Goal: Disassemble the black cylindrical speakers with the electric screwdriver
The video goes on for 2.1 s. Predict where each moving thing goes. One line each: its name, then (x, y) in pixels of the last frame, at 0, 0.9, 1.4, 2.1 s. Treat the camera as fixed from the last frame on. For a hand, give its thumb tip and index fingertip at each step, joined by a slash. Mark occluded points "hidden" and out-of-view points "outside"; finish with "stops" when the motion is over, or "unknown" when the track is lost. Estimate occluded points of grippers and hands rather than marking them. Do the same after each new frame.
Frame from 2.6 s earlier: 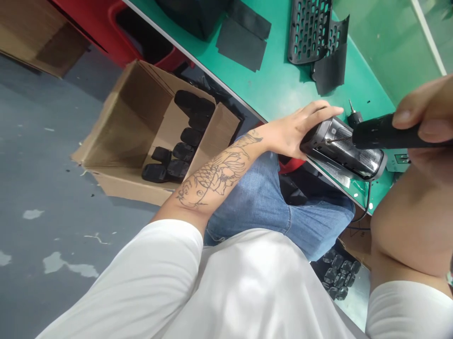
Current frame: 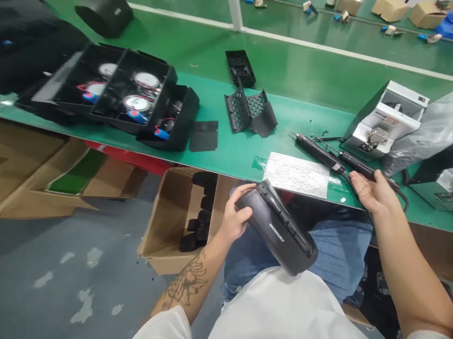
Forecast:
black electric screwdriver: (365, 170) (338, 175) stops
black speaker body with drivers and blue battery: (277, 229) (300, 255) (302, 244) (321, 249)
black speaker cover panel with two round vents: hidden (285, 250) (277, 241) (280, 241)
left hand: (251, 207)/(254, 186) (304, 229)/(303, 208) (284, 214)/(290, 198) (271, 202)/(291, 198)
right hand: (377, 172)/(357, 173) (301, 228)/(304, 208) (296, 222)/(304, 203) (327, 221)/(321, 200)

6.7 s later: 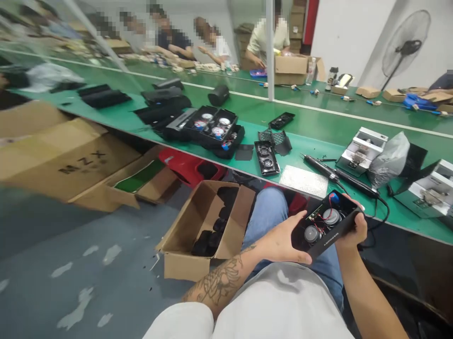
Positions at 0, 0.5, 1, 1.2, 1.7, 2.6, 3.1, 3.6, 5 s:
black speaker body with drivers and blue battery: (326, 224) (274, 186) (240, 157) (242, 156) (242, 151) stops
black speaker cover panel with two round vents: (267, 158) (267, 158) (267, 158) (267, 158) (267, 158) (267, 158) (268, 156) (269, 157) (289, 168)
black speaker cover panel with two round vents: (282, 121) (282, 121) (282, 121) (283, 120) (288, 115) (296, 182) (294, 175) (296, 177) (293, 169)
curved black perforated grille: (281, 142) (281, 142) (281, 142) (287, 141) (286, 133) stops
left hand: (311, 263)/(310, 210) (271, 208)/(255, 180) (242, 170)/(229, 155) (242, 169)/(231, 154) (245, 163)/(230, 151) (248, 159)/(234, 147) (265, 170)/(256, 160) (265, 169)/(261, 159) (281, 178)/(277, 168)
right hand: (359, 214)/(344, 197) (304, 171)/(296, 171) (285, 132)/(286, 130) (283, 129)/(279, 125) (291, 122)/(289, 125) (306, 200)/(302, 200) (308, 190)/(299, 189) (301, 178)/(307, 173) (296, 167)/(303, 172)

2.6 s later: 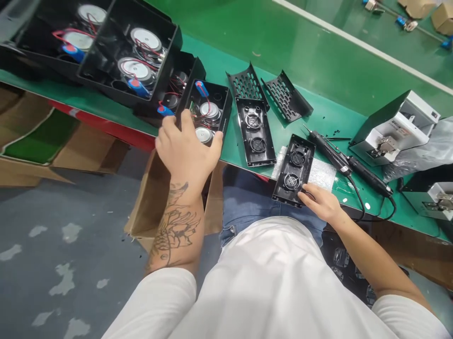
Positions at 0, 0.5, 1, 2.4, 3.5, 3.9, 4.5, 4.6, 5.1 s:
black speaker body with drivers and blue battery: (207, 117) (203, 119) (203, 119) (203, 119) (207, 115) (205, 106) (197, 101) (188, 99) (187, 84)
black speaker cover panel with two round vents: (256, 132) (256, 130) (258, 133) (289, 153) (289, 151) (269, 111) (270, 115) (275, 128) (255, 128)
black speaker cover panel with two round vents: (294, 170) (294, 163) (296, 164) (293, 156) (290, 158) (270, 120) (272, 124) (277, 136) (258, 133)
left hand: (222, 136)/(192, 110) (252, 155)/(236, 135) (252, 154)/(244, 134) (277, 172)/(271, 153) (226, 155)/(180, 135) (228, 148)/(180, 126) (228, 147)/(177, 124) (222, 148)/(173, 129) (204, 160)/(206, 161)
right hand: (306, 197)/(300, 193) (311, 187)/(300, 183) (304, 170)/(310, 157) (301, 157)/(305, 154) (289, 152)/(293, 153) (264, 118)/(273, 124) (266, 123)/(274, 128) (273, 134)/(279, 135) (256, 127)/(269, 124)

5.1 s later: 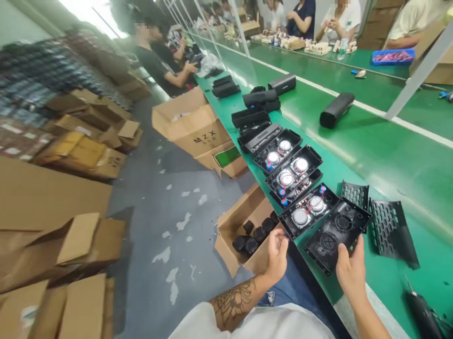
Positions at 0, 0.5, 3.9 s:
left hand: (285, 238)/(285, 234) (264, 279)/(260, 278) (116, 187)/(121, 187)
right hand: (341, 242)/(353, 232) (338, 234)/(344, 239) unknown

